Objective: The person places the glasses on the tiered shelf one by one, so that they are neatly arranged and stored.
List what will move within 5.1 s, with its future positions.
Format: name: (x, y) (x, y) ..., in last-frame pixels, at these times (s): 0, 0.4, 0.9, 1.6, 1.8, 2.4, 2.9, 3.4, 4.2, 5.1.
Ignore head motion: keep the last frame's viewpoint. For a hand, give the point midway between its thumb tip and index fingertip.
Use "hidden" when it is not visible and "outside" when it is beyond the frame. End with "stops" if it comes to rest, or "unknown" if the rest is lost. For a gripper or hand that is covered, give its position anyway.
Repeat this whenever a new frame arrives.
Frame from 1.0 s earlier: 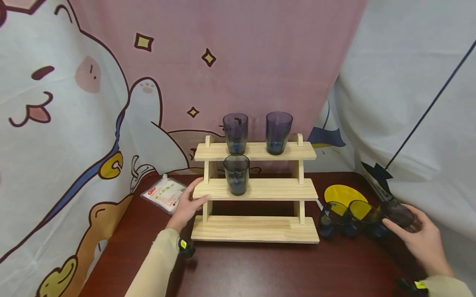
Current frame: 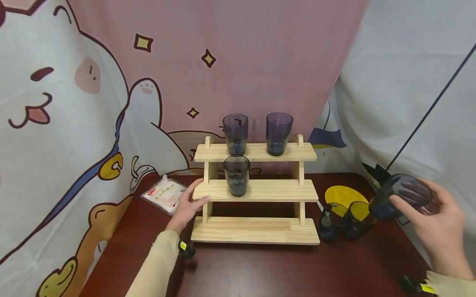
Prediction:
smoky gray glass: (399, 196) (365, 186) (328, 177) (299, 173) (293, 174) (286, 176) (283, 174) stops
right hand: (411, 188) (375, 179) (335, 170) (304, 163) (298, 164) (292, 165) (288, 163) (287, 164) (286, 167) (319, 173)

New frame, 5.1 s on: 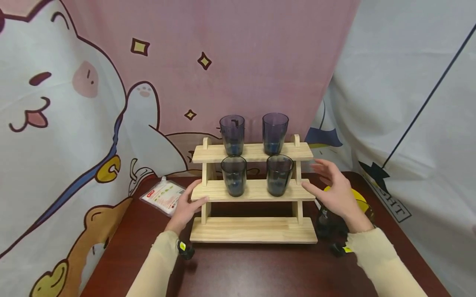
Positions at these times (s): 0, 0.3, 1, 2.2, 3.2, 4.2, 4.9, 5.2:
smoky gray glass: (357, 215) (357, 215) (357, 215) (359, 218) (370, 222) (362, 210) (312, 211) (296, 215)
right hand: (315, 172) (339, 180) (369, 198) (360, 209) (374, 210) (368, 197) (313, 201) (296, 205)

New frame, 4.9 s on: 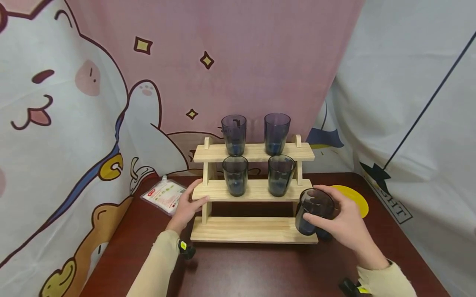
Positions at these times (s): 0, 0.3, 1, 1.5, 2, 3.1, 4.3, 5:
smoky gray glass: (314, 210) (296, 214) (267, 215) (254, 215) (247, 216) (239, 217) stops
right hand: (314, 201) (297, 205) (267, 207) (254, 208) (247, 209) (237, 211) (263, 224) (329, 213)

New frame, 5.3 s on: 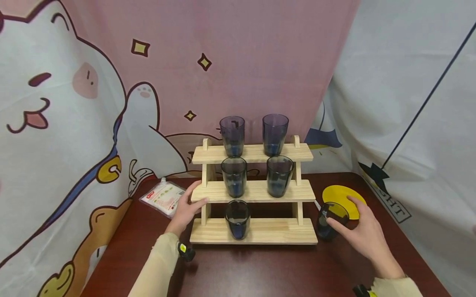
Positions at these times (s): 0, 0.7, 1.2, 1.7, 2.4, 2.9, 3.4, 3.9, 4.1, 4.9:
smoky gray glass: (331, 221) (332, 220) (333, 220) (336, 222) (339, 215) (323, 218) (307, 219) (292, 219) (288, 218) (284, 218)
right hand: (345, 208) (339, 216) (337, 215) (344, 215) (346, 209) (328, 209) (309, 212) (295, 211) (291, 211) (287, 211)

